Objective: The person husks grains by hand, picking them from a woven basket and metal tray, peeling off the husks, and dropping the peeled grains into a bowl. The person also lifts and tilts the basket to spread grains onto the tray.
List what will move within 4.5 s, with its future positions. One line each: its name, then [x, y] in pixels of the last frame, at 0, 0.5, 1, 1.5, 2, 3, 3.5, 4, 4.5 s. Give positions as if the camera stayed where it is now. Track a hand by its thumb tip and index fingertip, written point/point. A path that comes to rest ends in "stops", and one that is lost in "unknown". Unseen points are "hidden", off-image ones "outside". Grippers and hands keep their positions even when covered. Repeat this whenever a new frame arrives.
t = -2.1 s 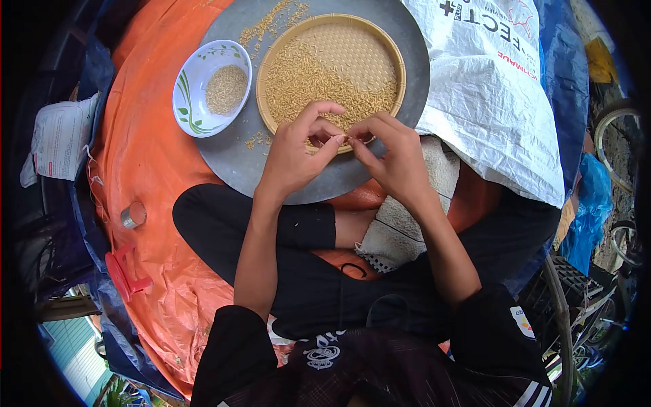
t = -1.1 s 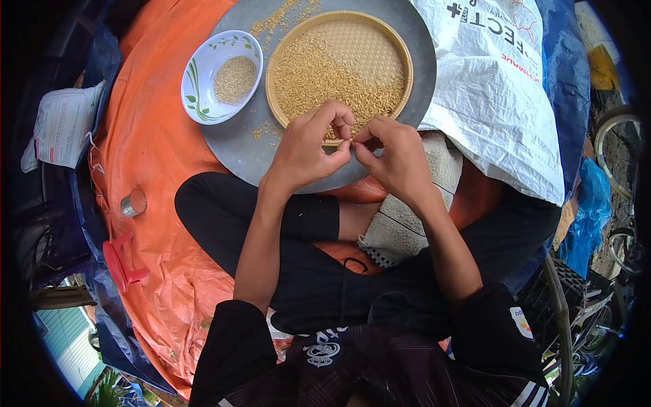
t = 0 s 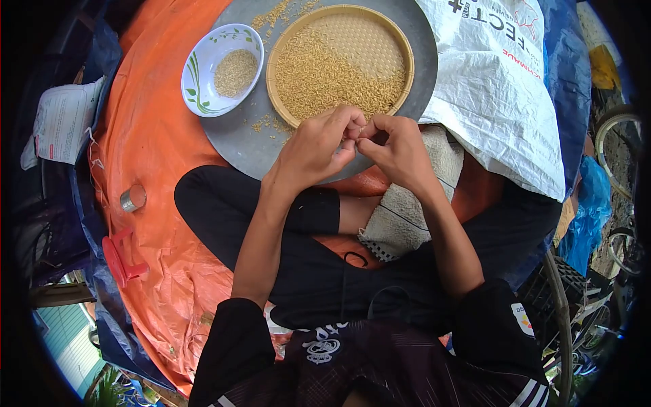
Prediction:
small rice grain: hidden hidden hidden hidden hidden hidden [332, 95] [339, 94] [363, 106]
left hand: [352, 142]/[357, 124] [343, 135]/[343, 115] [350, 137]/[350, 122] [351, 138]/[354, 126] [350, 139]/[353, 125] [327, 102]/[325, 86] [329, 100]/[329, 87] [334, 91]/[313, 69] [360, 104]/[345, 81]
right hand: [362, 144]/[365, 140] [358, 139]/[361, 137] [357, 140]/[362, 141] [359, 138]/[365, 141] [360, 138]/[363, 139] [342, 149]/[347, 144] [360, 131]/[363, 125] [363, 121]/[365, 116] [362, 112]/[351, 110]

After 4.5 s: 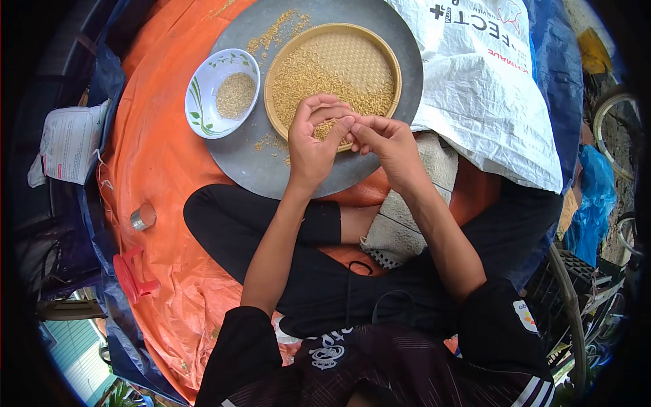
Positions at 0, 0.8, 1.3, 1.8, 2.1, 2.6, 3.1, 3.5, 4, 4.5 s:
small rice grain: [353, 120] [350, 126] [344, 141] [344, 149] [344, 151] [344, 151] [353, 153] [348, 144] [347, 144] [355, 146]
left hand: [349, 118]/[334, 98] [347, 128]/[346, 118] [335, 143]/[337, 133] [338, 150]/[342, 139] [338, 152]/[343, 141] [339, 152]/[345, 135] [347, 156]/[355, 133] [339, 155]/[347, 132] [342, 147]/[342, 136] [350, 149]/[349, 143]
right hand: [352, 126]/[343, 124] [354, 130]/[350, 129] [351, 144]/[350, 138] [350, 153]/[350, 146] [353, 155]/[352, 148] [353, 155]/[352, 148] [359, 154]/[357, 151] [356, 146]/[352, 150] [353, 147]/[348, 148] [355, 148]/[357, 150]

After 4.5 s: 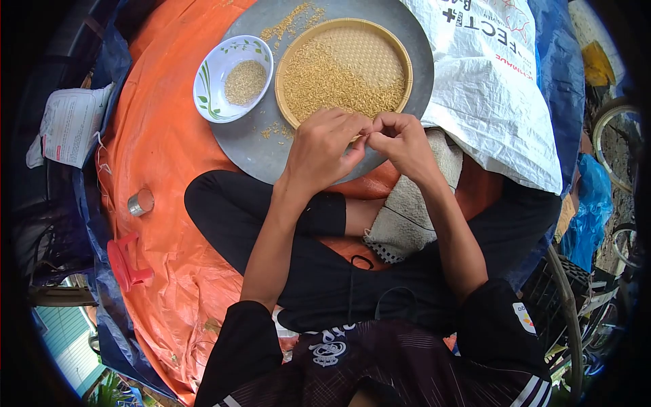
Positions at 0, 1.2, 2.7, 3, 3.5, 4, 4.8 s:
small rice grain: hidden hidden hidden hidden [355, 110] [363, 116] [359, 128]
left hand: [363, 138]/[364, 131] [354, 147]/[361, 135] [332, 115]/[336, 101] [343, 118]/[347, 106] [351, 110]/[345, 93] [358, 117]/[354, 93] [352, 128]/[357, 104]
right hand: [367, 138]/[368, 140] [363, 144]/[363, 146] [357, 144]/[364, 141] [359, 141]/[364, 138] [361, 121]/[354, 116] [364, 119]/[360, 120] [365, 130]/[364, 127]

